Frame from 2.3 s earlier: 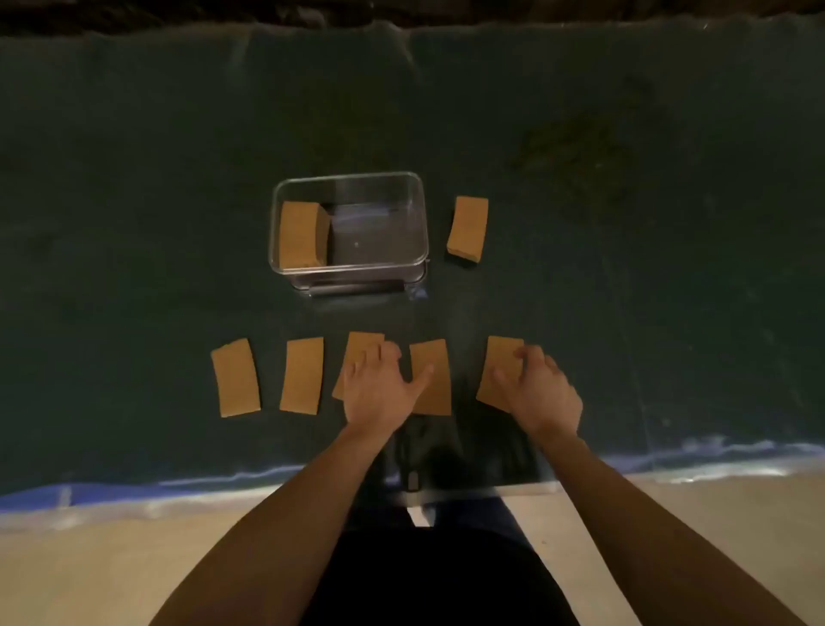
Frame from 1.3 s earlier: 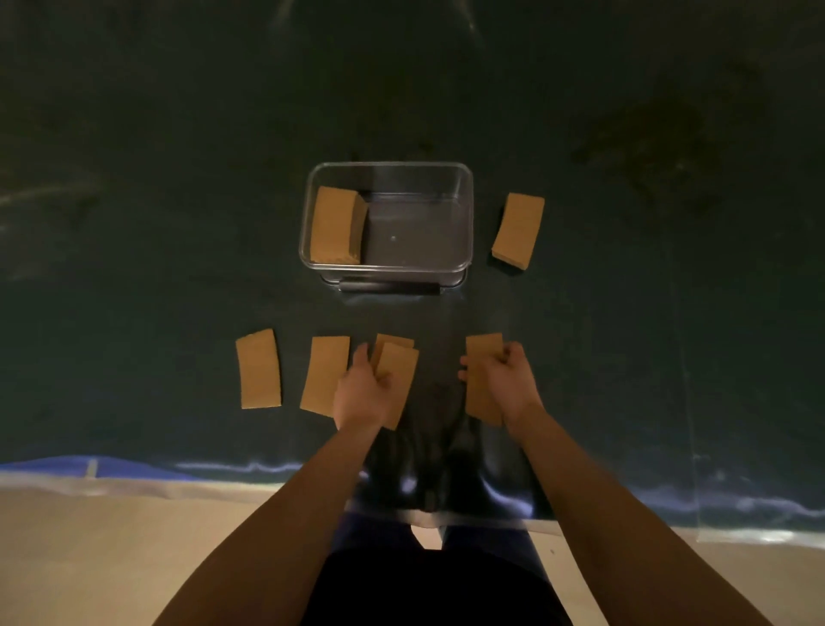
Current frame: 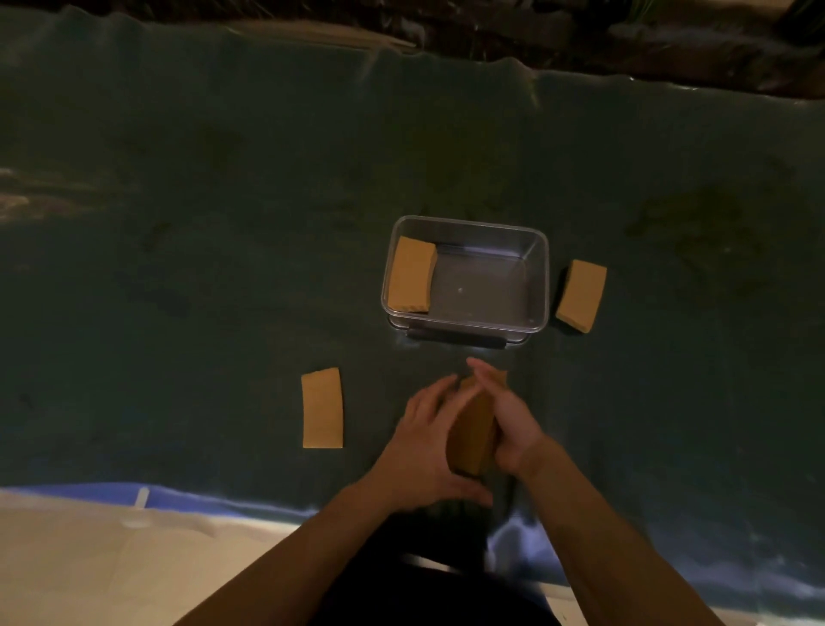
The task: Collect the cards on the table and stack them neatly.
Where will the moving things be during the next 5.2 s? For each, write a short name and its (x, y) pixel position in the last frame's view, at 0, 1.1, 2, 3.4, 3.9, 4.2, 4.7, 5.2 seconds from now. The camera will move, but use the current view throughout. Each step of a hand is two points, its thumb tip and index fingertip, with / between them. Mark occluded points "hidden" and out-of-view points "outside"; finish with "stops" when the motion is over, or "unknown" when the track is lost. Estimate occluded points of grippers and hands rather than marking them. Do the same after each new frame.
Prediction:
brown cardboard card stack: (473, 430) (450, 424) (591, 415) (632, 314) (591, 281) (583, 281) (579, 285) (601, 302)
brown cardboard card: (322, 408) (357, 420) hidden hidden hidden hidden hidden hidden
left hand: (487, 488)/(480, 393) (342, 400)/(346, 395) (576, 378)/(567, 375) (645, 345)/(632, 262) (585, 288)/(567, 278) (576, 286)/(565, 288) (574, 290)/(559, 293) (608, 301)/(583, 300)
right hand: (465, 373)/(455, 366) (447, 371)/(435, 373) (584, 369)/(571, 363) (633, 320)/(629, 317) (597, 291)/(594, 297) (589, 292)/(590, 303) (587, 296)/(587, 304) (607, 305)/(594, 302)

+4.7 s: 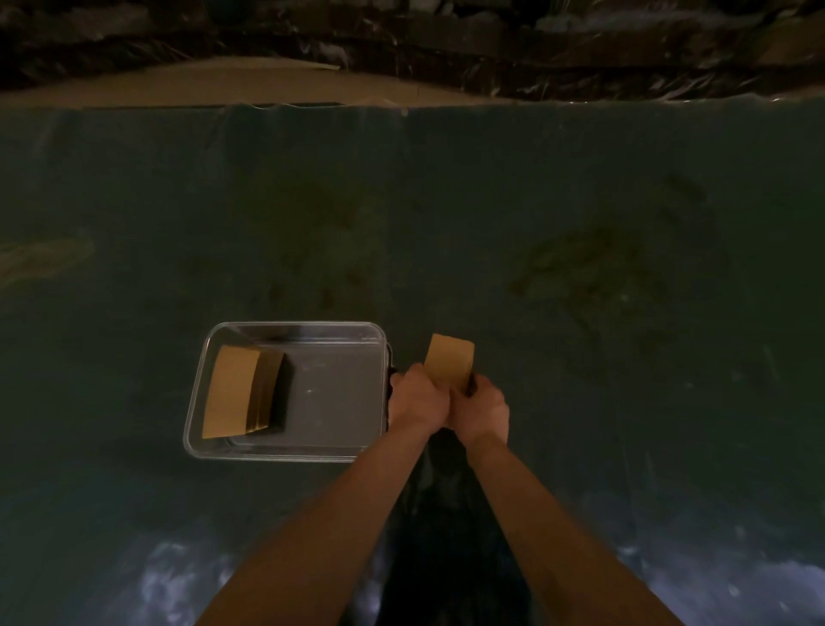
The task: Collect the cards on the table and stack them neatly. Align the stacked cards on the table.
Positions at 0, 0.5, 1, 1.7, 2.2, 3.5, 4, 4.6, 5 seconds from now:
brown cardboard card stack: (447, 368) (459, 398) (416, 470) outside (162, 597) (178, 584) (163, 599) (176, 605) (198, 594)
left hand: (438, 377)/(429, 377) (460, 403)/(446, 392) (409, 490)/(417, 461) outside/(93, 595) (135, 597)/(158, 559) (67, 595)/(110, 542) (80, 588)/(131, 538) outside/(164, 567) (179, 612)/(176, 553)
right hand: (453, 384)/(461, 387) (461, 406)/(459, 393) (413, 502)/(426, 457) outside/(125, 609) (177, 623)/(178, 565) (180, 614)/(191, 558) (180, 614)/(198, 565) (180, 603)/(200, 569) outside/(297, 572)

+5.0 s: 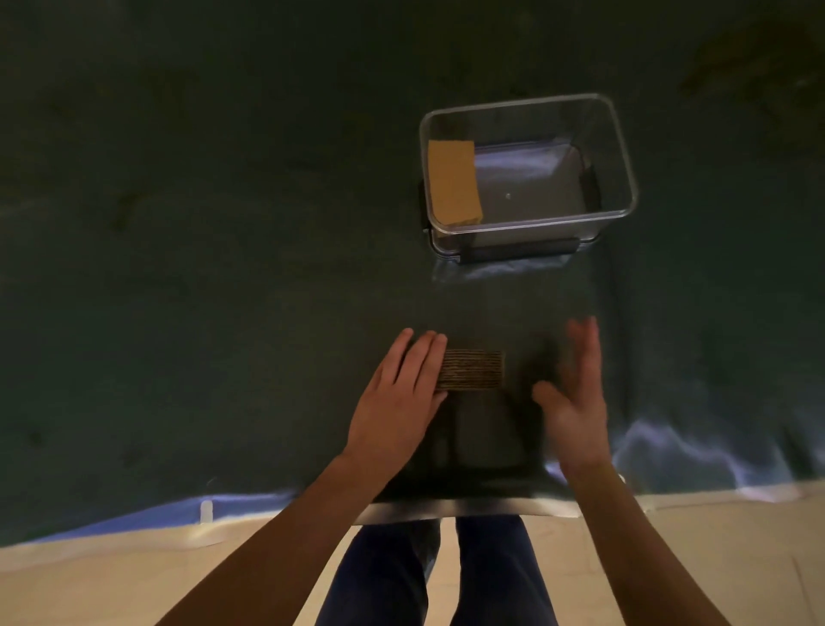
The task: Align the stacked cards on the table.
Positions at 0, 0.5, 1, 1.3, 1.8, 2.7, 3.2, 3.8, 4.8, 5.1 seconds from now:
brown cardboard card stack: (462, 370) (459, 368) (456, 370) (452, 368) (431, 374) (431, 371) (428, 382) (427, 377) (427, 351) (401, 364)
left hand: (441, 392)/(432, 336) (438, 391)/(428, 335) (436, 391)/(424, 336) (433, 391)/(429, 339) (409, 390)/(418, 351) (404, 398)/(396, 358) (396, 403)/(391, 363) (395, 395)/(389, 361) (420, 382)/(414, 327) (412, 399)/(402, 342)
right hand: (528, 390)/(581, 319) (485, 411)/(518, 346) (460, 413)/(482, 341) (457, 397)/(459, 342) (444, 390)/(446, 350) (453, 395)/(462, 353) (450, 395)/(459, 361) (452, 394)/(461, 360) (408, 392)/(424, 308) (383, 390)/(397, 342)

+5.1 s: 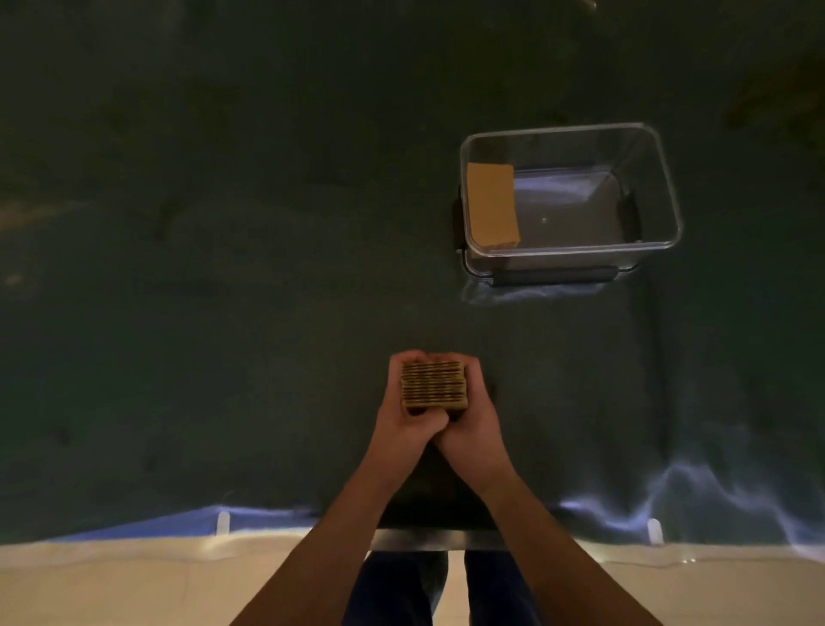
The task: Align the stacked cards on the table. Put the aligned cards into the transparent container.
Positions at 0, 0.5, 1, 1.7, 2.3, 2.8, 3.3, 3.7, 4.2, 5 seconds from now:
brown cardboard card stack: (433, 386) (431, 385) (425, 383) (424, 388) (424, 393) (426, 393) (435, 365) (528, 372) (576, 382) (676, 118)
left hand: (443, 423)/(436, 364) (430, 421)/(434, 365) (423, 420)/(436, 362) (470, 426)/(443, 347) (342, 366)/(330, 333) (387, 400)/(396, 362) (434, 380)/(432, 345) (522, 398)/(527, 347) (559, 406)/(548, 361) (721, 59)/(607, 93)
right hand: (413, 412)/(431, 363) (415, 419)/(432, 357) (415, 433)/(429, 359) (425, 394)/(418, 377) (407, 427)/(419, 369) (411, 421)/(429, 372) (429, 398)/(440, 353) (539, 388)/(541, 347) (604, 404)/(583, 358) (660, 164)/(700, 134)

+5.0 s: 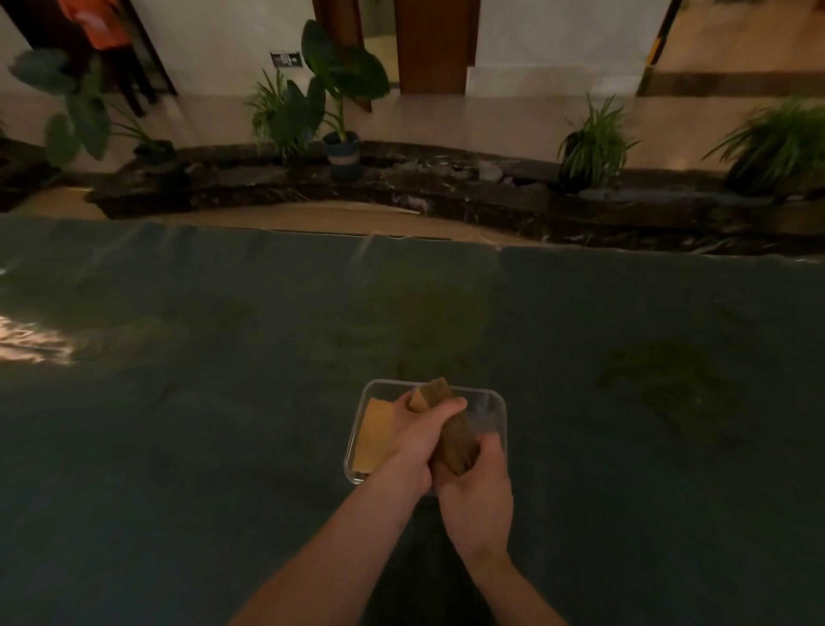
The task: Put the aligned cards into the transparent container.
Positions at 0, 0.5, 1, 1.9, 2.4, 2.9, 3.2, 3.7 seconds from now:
brown cardboard card stack: (447, 425) (450, 448) (447, 434) (463, 407) (457, 432) (467, 450) (472, 450) (480, 453)
left hand: (468, 396)/(429, 388) (486, 419)/(475, 394) (478, 396)/(474, 386) (474, 377)/(449, 364) (455, 420)/(449, 415) (467, 437)/(459, 431) (472, 438)/(468, 433) (471, 437)/(469, 450)
right hand: (425, 459)/(450, 443) (417, 474)/(435, 410) (417, 433)/(435, 384) (461, 405)/(467, 395) (497, 411)/(507, 402) (505, 431)/(502, 427) stops

